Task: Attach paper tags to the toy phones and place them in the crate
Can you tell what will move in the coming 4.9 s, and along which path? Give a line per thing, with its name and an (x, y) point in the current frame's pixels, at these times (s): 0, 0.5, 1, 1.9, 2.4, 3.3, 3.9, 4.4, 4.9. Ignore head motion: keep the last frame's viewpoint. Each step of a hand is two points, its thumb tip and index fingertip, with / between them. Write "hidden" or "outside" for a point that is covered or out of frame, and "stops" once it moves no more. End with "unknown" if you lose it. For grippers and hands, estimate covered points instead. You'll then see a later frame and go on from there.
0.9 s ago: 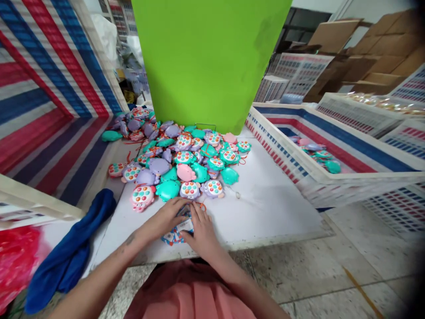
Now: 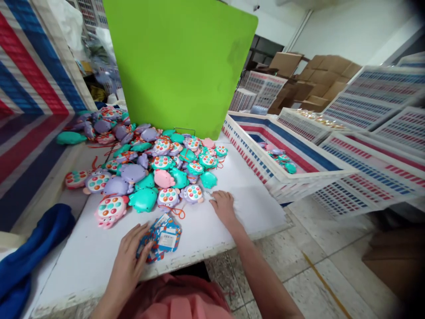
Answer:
stack of blue paper tags: (161, 237) (154, 238) (154, 238) (168, 236) (166, 241) (174, 244) stops
blue paper tag: hidden hidden hidden hidden (168, 229) (165, 230) (168, 231) (173, 249) (188, 234)
bundle of clear plastic fasteners: (214, 198) (212, 205) (210, 207) (219, 211) stops
left hand: (151, 244)/(152, 229) (202, 210)/(205, 202) (189, 207)/(190, 209) (170, 240)/(175, 236) (168, 234)/(167, 230) (162, 227)/(164, 226) (166, 230)/(172, 228) (170, 241)/(175, 246) (185, 222)/(187, 225)
right hand: (214, 199)/(213, 195) (220, 207)/(217, 205) (216, 210)/(212, 208) (207, 225)/(211, 225) (192, 237)/(190, 237) (175, 234)/(172, 240) (178, 233)/(176, 240) (188, 227)/(174, 235) (192, 233)/(192, 238)

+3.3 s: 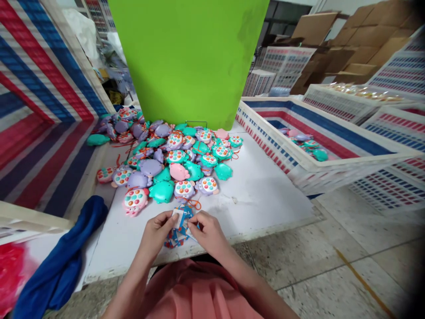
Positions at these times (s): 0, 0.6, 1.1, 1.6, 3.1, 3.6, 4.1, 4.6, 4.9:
blue paper tag: (182, 219) (185, 220) (190, 236) (204, 224) (216, 205) (213, 205) (209, 206) (206, 206) (201, 210)
left hand: (179, 216)/(181, 215) (183, 219)/(188, 217) (187, 229)/(192, 234) (200, 211)/(202, 215) (216, 196)/(216, 199) (220, 200)/(230, 196) (218, 209)/(226, 212) (206, 202)/(205, 201) (204, 200)/(202, 200)
right hand: (191, 223)/(189, 228) (195, 222)/(193, 228) (204, 216)/(190, 224) (208, 222)/(208, 227) (217, 201)/(218, 207) (218, 196)/(216, 197) (215, 199)/(212, 199) (210, 202)/(208, 199) (209, 203)/(207, 202)

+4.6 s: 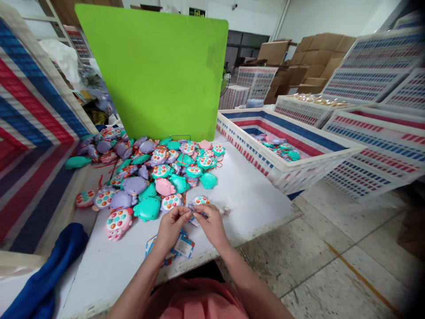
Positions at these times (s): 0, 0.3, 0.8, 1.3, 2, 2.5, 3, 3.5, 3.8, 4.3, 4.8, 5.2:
purple toy phone with red cord: (172, 203) (172, 203) (172, 203) (173, 203) (308, 136) hidden hidden hidden hidden hidden hidden hidden
blue paper tag: (191, 218) (187, 222) (187, 222) (190, 211) (295, 133) hidden hidden hidden hidden hidden hidden hidden
bundle of clear plastic fasteners: (225, 211) (225, 211) (225, 211) (225, 211) (225, 211) (211, 218) (210, 217) (219, 216) stops
left hand: (191, 213)/(190, 213) (188, 212)/(187, 212) (189, 213)/(188, 214) (185, 209)/(185, 208) (187, 219)/(190, 216) (200, 223)/(203, 220) (199, 219)/(201, 219) (181, 207)/(183, 209) (190, 212)/(193, 213) (199, 208)/(201, 208) (198, 204)/(199, 208) (195, 201)/(194, 206)
right hand: (196, 213)/(193, 210) (194, 214)/(192, 214) (195, 215)/(192, 216) (195, 203)/(194, 205) (265, 149)/(267, 143) (208, 227)/(205, 214) (205, 221)/(202, 219) (211, 210)/(208, 210) (219, 202)/(218, 202) (223, 203)/(228, 207) (222, 202)/(226, 204) (205, 209)/(205, 211)

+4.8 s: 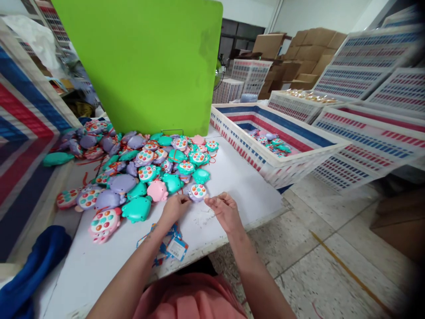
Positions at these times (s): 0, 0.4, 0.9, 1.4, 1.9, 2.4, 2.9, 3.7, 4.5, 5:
blue paper tag: hidden hidden hidden (171, 218) (175, 219) (176, 216) (178, 211) (178, 209) (182, 215) (174, 222)
left hand: (190, 202)/(191, 205) (186, 199)/(186, 203) (174, 220)/(176, 216) (171, 217)/(171, 214) (175, 218)/(177, 213) (175, 215)/(177, 210) (176, 214)/(178, 206) (175, 214)/(176, 205) (180, 218)/(179, 214) (171, 215)/(172, 221)
right hand: (214, 200)/(218, 201) (197, 207)/(197, 209) (195, 213)/(194, 215) (186, 219)/(187, 221) (186, 221)/(185, 224) (187, 222)/(184, 223) (188, 218)/(186, 220) (185, 215)/(183, 216) (183, 219)/(184, 223) (177, 232)/(178, 212)

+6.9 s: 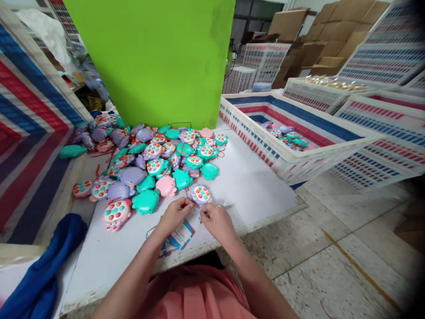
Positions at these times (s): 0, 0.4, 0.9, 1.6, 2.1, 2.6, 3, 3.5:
blue paper tag: (201, 219) (201, 218) hidden hidden hidden hidden (185, 216) (183, 216)
left hand: (193, 204)/(192, 209) (192, 205)/(190, 211) (190, 207)/(190, 212) (189, 208)/(188, 213) (187, 204)/(190, 205) (193, 223)/(201, 223) (181, 211)/(181, 209) (179, 211)/(182, 209)
right hand: (204, 212)/(203, 215) (204, 211)/(203, 214) (203, 212)/(203, 214) (198, 211)/(198, 212) (189, 207)/(189, 208) (188, 207)/(188, 208) (189, 208)/(186, 207) (187, 209)/(183, 211)

